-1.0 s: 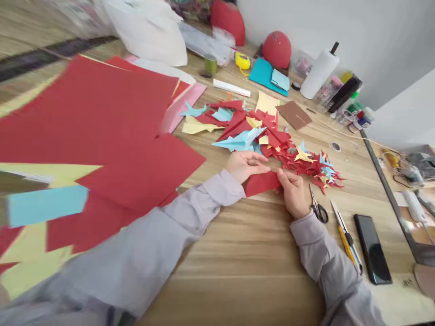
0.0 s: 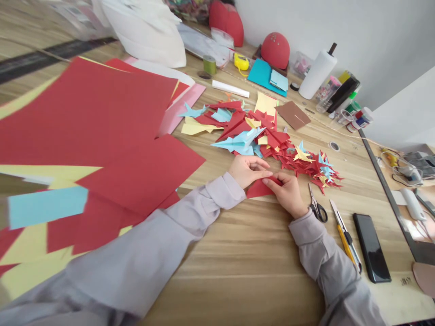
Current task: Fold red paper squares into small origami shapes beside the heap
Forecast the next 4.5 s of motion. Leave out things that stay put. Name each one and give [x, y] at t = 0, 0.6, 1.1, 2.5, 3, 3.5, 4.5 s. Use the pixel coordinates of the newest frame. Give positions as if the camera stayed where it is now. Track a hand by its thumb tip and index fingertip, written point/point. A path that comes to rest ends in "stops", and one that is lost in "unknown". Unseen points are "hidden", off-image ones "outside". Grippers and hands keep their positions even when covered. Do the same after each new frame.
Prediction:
right hand: [264, 180]/[266, 185] [271, 176]/[268, 179] [272, 176]/[270, 179] [272, 176]/[271, 187] [271, 176]/[271, 188] [271, 176]/[272, 188] [270, 176]/[270, 172]

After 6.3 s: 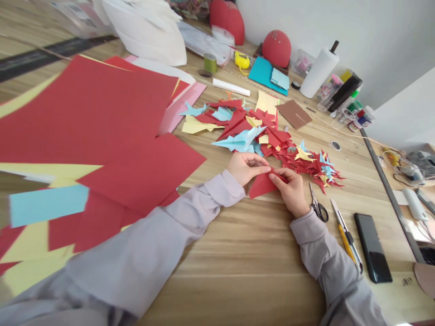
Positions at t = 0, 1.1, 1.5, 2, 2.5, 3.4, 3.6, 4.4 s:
right hand: [270, 175]/[269, 174] [270, 176]/[271, 178] [272, 174]/[273, 177] [270, 176]/[270, 179] [272, 175]/[272, 179] [272, 173]/[273, 179] [275, 173]/[274, 178] [270, 175]/[273, 183]

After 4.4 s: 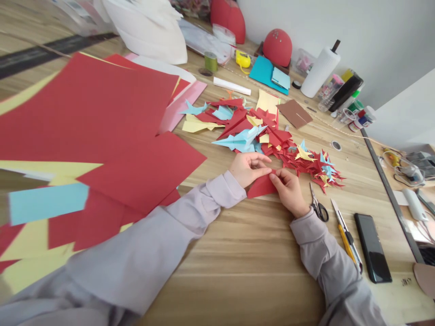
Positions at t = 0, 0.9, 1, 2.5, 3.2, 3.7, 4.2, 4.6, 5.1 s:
small red folded paper: [262, 185] [263, 184] [264, 183] [264, 188] [267, 188] [272, 174] [280, 162] [280, 163] [284, 163]
right hand: [270, 174]/[273, 183] [272, 180]/[269, 176] [273, 177]/[270, 176] [272, 174]/[274, 179] [278, 170]/[281, 181] [279, 170]/[277, 168] [277, 172]/[277, 170] [276, 174]/[278, 169] [277, 171]/[281, 166]

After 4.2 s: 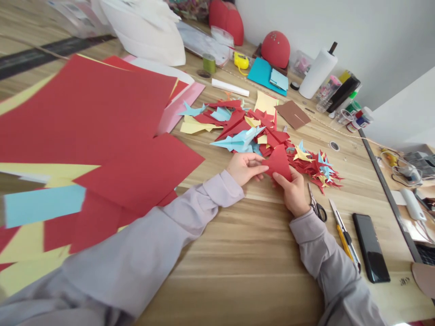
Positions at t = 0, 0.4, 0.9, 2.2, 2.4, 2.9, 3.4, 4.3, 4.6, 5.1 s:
small red folded paper: [278, 163] [278, 164] [282, 164] [281, 167] [280, 167] [278, 163] [278, 160] [271, 158] [269, 163] [266, 161]
left hand: [274, 169]/[267, 164] [273, 172]/[266, 167] [272, 166]/[267, 166] [273, 170]/[269, 169] [273, 170]/[268, 170] [271, 167]/[265, 166] [271, 170]/[266, 166] [271, 173]/[268, 168] [270, 181]/[269, 172] [269, 177]/[267, 164]
right hand: [275, 173]/[275, 170] [274, 174]/[276, 170] [275, 172]/[279, 167] [272, 174]/[277, 169] [272, 175]/[278, 169] [272, 175]/[283, 159] [277, 172]/[287, 157] [277, 170]/[283, 163] [276, 172]/[280, 164] [278, 168]/[277, 169]

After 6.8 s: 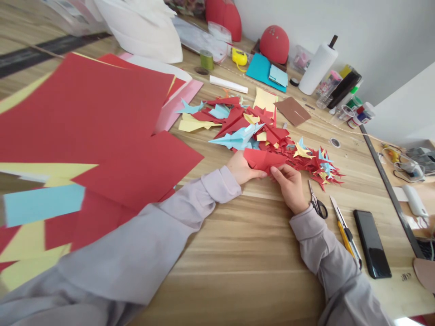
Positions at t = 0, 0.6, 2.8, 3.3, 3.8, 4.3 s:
small red folded paper: [264, 160] [270, 160] [271, 165] [273, 162] stops
left hand: [270, 176]/[267, 169] [271, 178]/[269, 169] [275, 182]/[273, 166] [276, 180]/[274, 164] [277, 177]/[267, 167] [279, 176]/[273, 163]
right hand: [271, 169]/[272, 176] [272, 169]/[273, 173] [269, 172]/[268, 174] [270, 169]/[274, 180] [267, 171]/[273, 180] [267, 170]/[280, 186]

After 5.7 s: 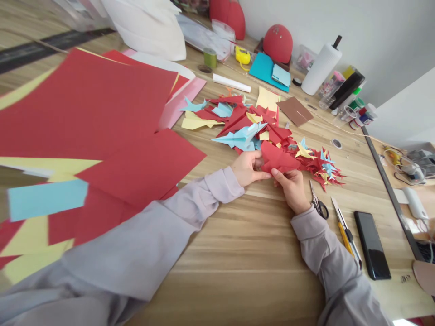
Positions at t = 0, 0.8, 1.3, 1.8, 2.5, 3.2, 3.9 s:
left hand: [277, 181]/[276, 162] [276, 183]/[279, 162] [277, 179]/[276, 163] [277, 179]/[278, 161] [276, 171]/[275, 157] stops
right hand: [272, 170]/[275, 181] [276, 167]/[278, 178] [271, 170]/[276, 181] [269, 172]/[275, 182] [276, 166]/[279, 180] [274, 170]/[275, 181] [274, 170]/[273, 172]

